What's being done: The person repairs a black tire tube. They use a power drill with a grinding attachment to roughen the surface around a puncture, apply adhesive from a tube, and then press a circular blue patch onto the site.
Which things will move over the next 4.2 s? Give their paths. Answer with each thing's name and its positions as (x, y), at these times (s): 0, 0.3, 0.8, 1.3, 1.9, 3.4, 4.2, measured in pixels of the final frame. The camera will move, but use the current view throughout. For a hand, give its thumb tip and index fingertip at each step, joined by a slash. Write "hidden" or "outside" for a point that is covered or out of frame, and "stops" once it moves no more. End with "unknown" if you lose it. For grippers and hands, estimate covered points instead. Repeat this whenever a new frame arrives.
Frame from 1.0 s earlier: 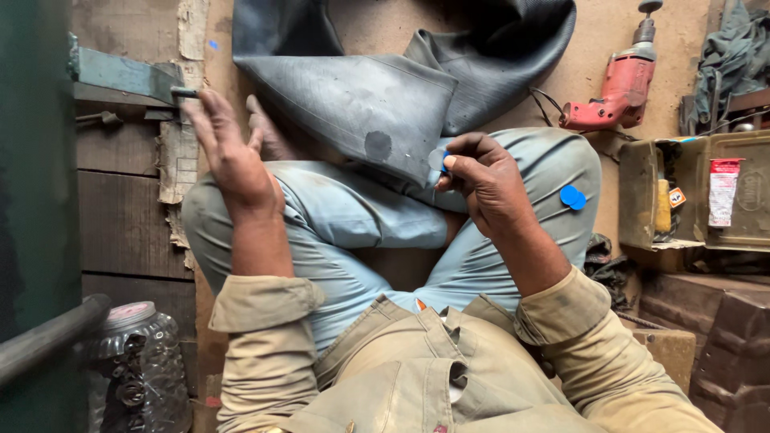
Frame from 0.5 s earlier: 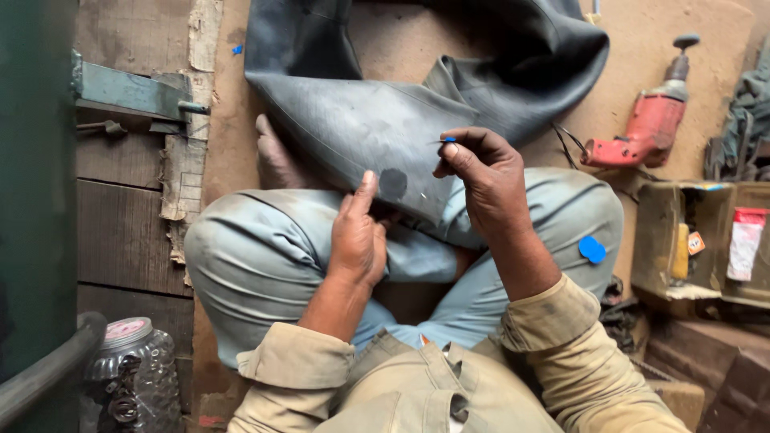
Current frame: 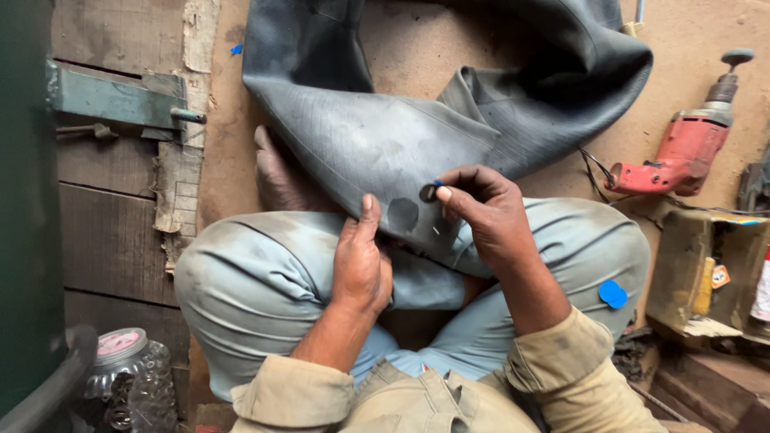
black rubber tire tube: (379, 147) (381, 138) (379, 128) (378, 130) (380, 128) (384, 165) (449, 67)
small round tire patch: (430, 192) (425, 197) (413, 205) (408, 206) (406, 207) (395, 188) hidden
blue patch backing film: (437, 185) (430, 188) (419, 197) (413, 197) (410, 208) (598, 138) hidden
left hand: (365, 199)/(386, 188) (365, 191)/(384, 184) (371, 192)/(389, 191) (371, 192)/(387, 192) (369, 187)/(386, 191) (399, 214)/(391, 199) unknown
right hand: (443, 192)/(441, 182) (437, 194)/(434, 189) (424, 203)/(423, 199) (420, 205)/(420, 200) (419, 216)/(423, 210) (593, 177)/(634, 139) (457, 124)/(424, 114)

